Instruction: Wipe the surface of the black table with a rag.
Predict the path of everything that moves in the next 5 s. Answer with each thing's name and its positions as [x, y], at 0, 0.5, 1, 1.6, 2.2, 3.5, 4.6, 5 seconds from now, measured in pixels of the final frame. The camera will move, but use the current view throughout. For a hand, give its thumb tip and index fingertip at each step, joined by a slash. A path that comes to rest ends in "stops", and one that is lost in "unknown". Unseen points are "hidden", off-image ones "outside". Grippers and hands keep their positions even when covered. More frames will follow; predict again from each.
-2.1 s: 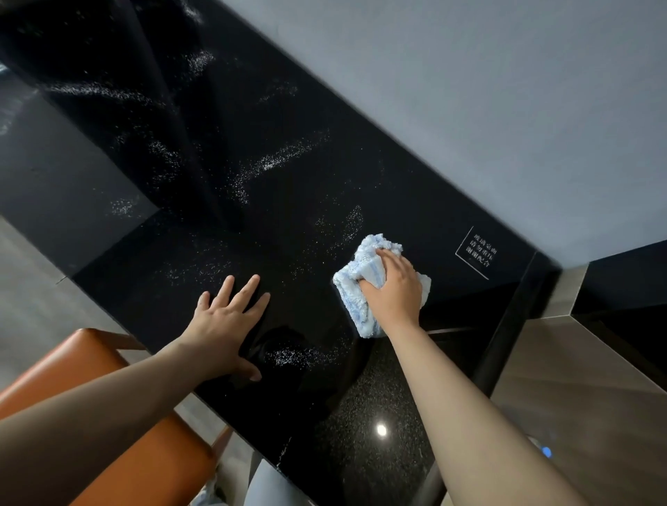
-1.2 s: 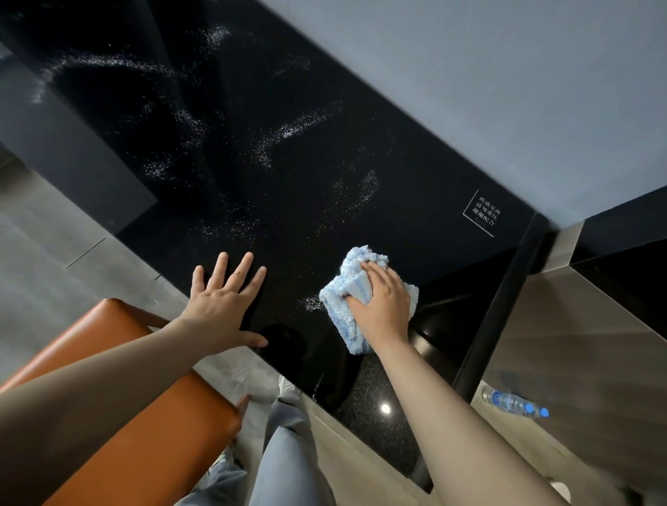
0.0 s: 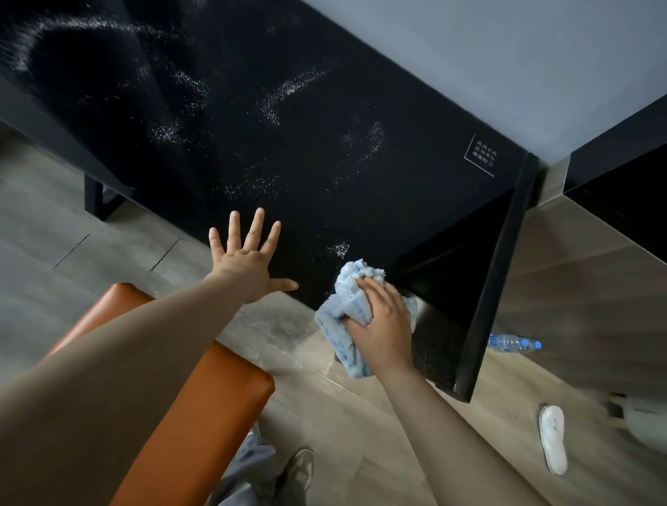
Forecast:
light blue fluffy rag: [359, 315] [351, 343] [369, 307] [410, 171] [435, 94] [409, 113] [391, 155] [381, 175]
left hand: [299, 284]/[276, 221] [299, 284]/[276, 221] [299, 283]/[277, 219] [309, 217]/[292, 186] [343, 166]/[325, 116] [337, 179]/[320, 121] [332, 190]/[312, 138] [314, 211]/[292, 159]
right hand: [348, 312]/[358, 278] [338, 345]/[345, 306] [366, 298]/[383, 270] [411, 153]/[418, 138] [435, 78]/[438, 63] [401, 103]/[406, 83] [379, 148]/[380, 124] [370, 170]/[371, 143]

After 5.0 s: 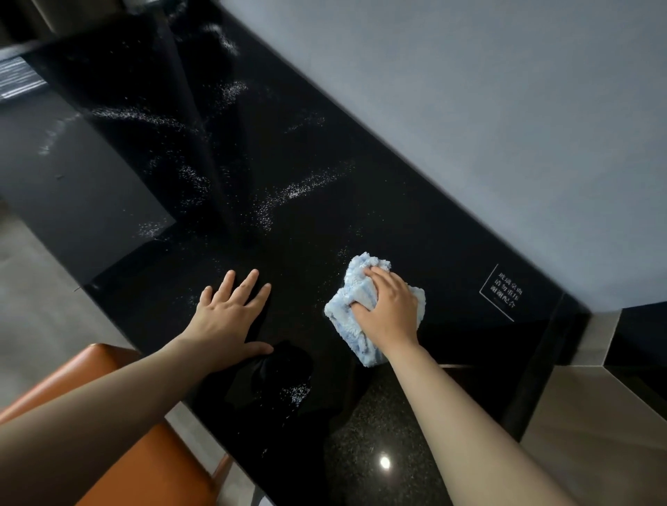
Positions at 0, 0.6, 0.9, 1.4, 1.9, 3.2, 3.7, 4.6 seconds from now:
light blue fluffy rag: [368, 308] [341, 347] [326, 370] [299, 408] [294, 413] outside outside [406, 245]
left hand: [276, 345]/[269, 277] [240, 385]/[233, 306] [241, 385]/[233, 307] [242, 385]/[234, 307] [242, 385]/[236, 309] [216, 373]/[218, 316] [147, 387]/[148, 340] [307, 270]/[299, 228]
right hand: [355, 301]/[364, 267] [326, 339]/[337, 302] [309, 362]/[322, 322] [279, 407]/[297, 356] [276, 411]/[293, 360] outside/[195, 487] [206, 478]/[209, 463] [406, 227]/[408, 223]

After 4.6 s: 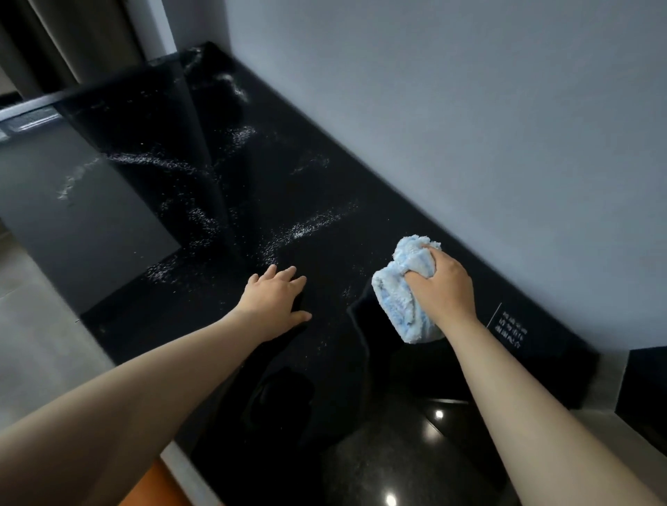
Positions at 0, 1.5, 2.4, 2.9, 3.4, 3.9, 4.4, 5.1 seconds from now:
light blue fluffy rag: [410, 289] [393, 257] [361, 301] [344, 328] [324, 354] [300, 391] [274, 428] [239, 471]
left hand: [311, 312]/[305, 270] [325, 316]/[320, 257] [258, 378]/[249, 293] [248, 387]/[244, 297] [206, 414]/[200, 321] stops
right hand: [409, 272]/[411, 268] [384, 246]/[390, 222] [346, 292]/[356, 263] [327, 318]/[338, 285] [306, 347]/[318, 309] [277, 387]/[293, 341] [246, 428]/[268, 372] [213, 476]/[233, 410]

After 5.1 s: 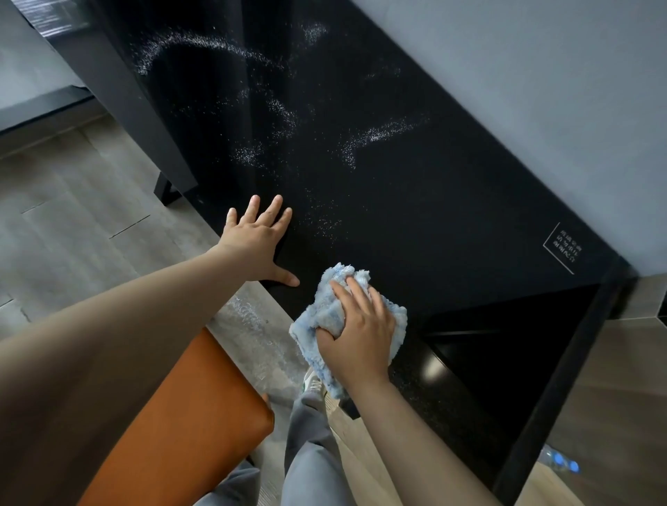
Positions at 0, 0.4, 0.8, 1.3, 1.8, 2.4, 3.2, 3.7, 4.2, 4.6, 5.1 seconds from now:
light blue fluffy rag: [342, 327] [328, 340] [289, 389] [268, 450] outside hidden hidden hidden hidden hidden outside
left hand: [301, 281]/[290, 205] [286, 282]/[281, 218] [231, 320]/[235, 284] [168, 434]/[163, 388] outside unknown
right hand: [321, 326]/[331, 279] [308, 341]/[317, 294] [276, 366]/[280, 335] [260, 421]/[256, 377] outside unknown

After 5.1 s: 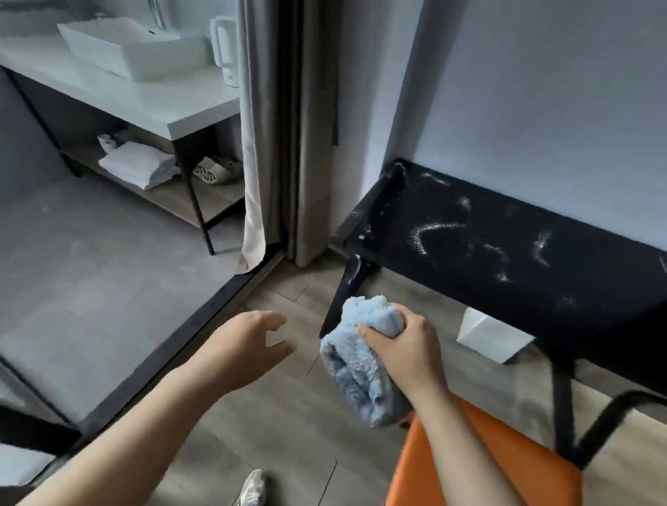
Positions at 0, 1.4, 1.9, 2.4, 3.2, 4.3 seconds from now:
light blue fluffy rag: [365, 359] [504, 226] [526, 218] [584, 219] [583, 216] [576, 230]
left hand: [298, 340]/[287, 322] [465, 201]/[469, 197] [491, 194]/[494, 192] [533, 201]/[527, 199] [534, 235]/[534, 215] [526, 241]/[530, 219]
right hand: [361, 327]/[372, 322] [520, 215]/[523, 218] [541, 206]/[541, 210] [591, 208]/[594, 210] [585, 204]/[591, 207] [569, 221]/[576, 220]

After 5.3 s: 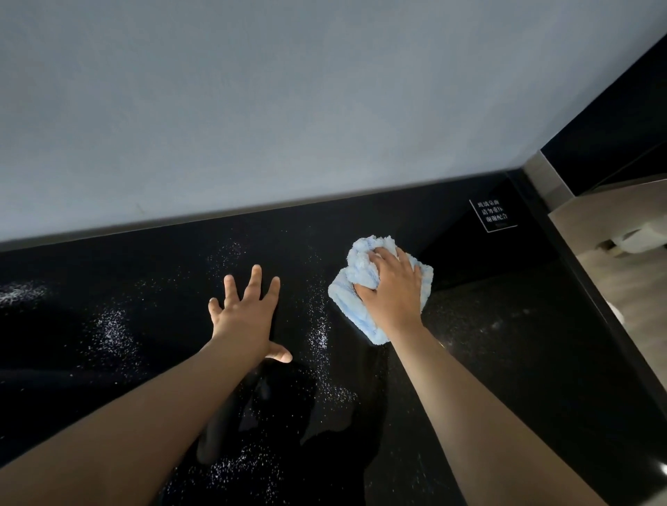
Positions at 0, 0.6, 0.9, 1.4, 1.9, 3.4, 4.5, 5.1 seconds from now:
light blue fluffy rag: [376, 287] [390, 324] [401, 351] [415, 395] [428, 430] outside outside [351, 482]
left hand: [292, 357]/[275, 273] [322, 440]/[300, 334] [317, 454]/[301, 341] [316, 455]/[303, 339] [319, 454]/[302, 342] outside/[318, 437] outside/[238, 393] [254, 469]/[233, 372]
right hand: [357, 279]/[367, 253] [371, 312]/[381, 289] [380, 338]/[389, 313] [397, 379]/[415, 349] [413, 414]/[428, 386] outside outside [306, 482]/[368, 413]

